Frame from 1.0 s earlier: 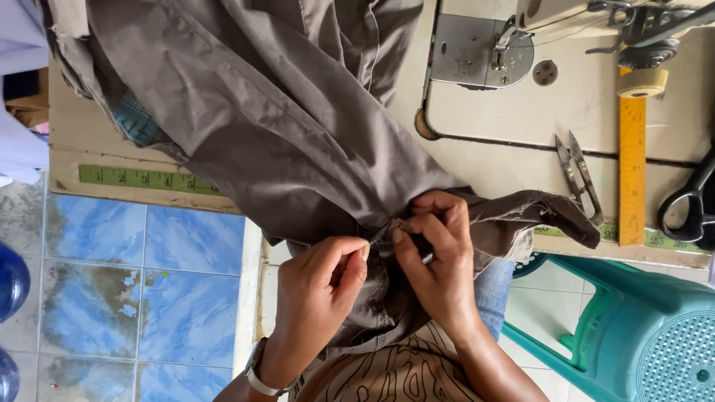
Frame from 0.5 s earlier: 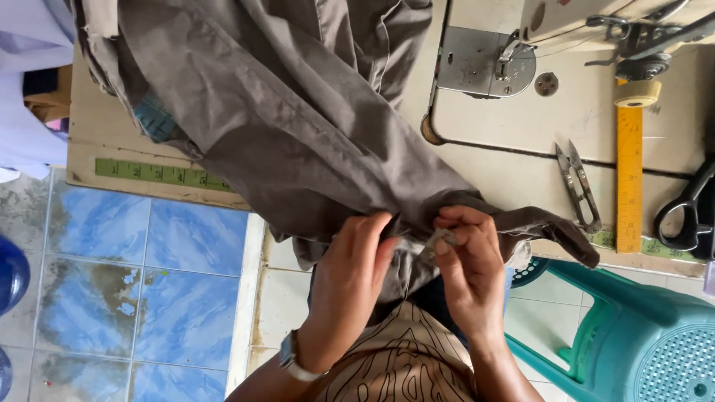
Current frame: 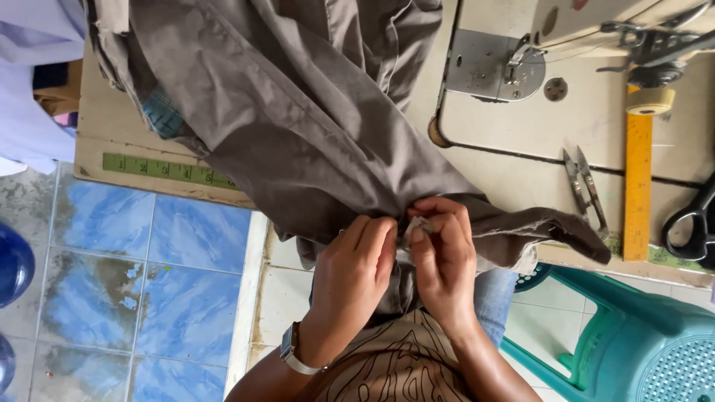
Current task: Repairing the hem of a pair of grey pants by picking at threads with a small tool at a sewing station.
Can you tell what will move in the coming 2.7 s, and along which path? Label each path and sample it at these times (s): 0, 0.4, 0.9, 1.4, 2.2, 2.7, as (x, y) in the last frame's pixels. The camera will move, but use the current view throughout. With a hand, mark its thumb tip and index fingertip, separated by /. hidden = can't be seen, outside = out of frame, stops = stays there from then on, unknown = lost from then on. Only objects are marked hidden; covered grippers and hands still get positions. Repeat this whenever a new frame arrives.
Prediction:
grey pants: (330, 145) (325, 147) (325, 147) (323, 146) (323, 147) (317, 152)
left hand: (391, 231)/(392, 230) (386, 234)/(387, 234) (369, 238)/(372, 236) (357, 245)/(363, 246) (341, 257)/(350, 257) (348, 260)/(352, 248)
right hand: (419, 228)/(419, 233) (411, 226)/(410, 232) (400, 227)/(403, 232) (394, 227)/(400, 232) (381, 231)/(390, 233) (474, 251)/(476, 253)

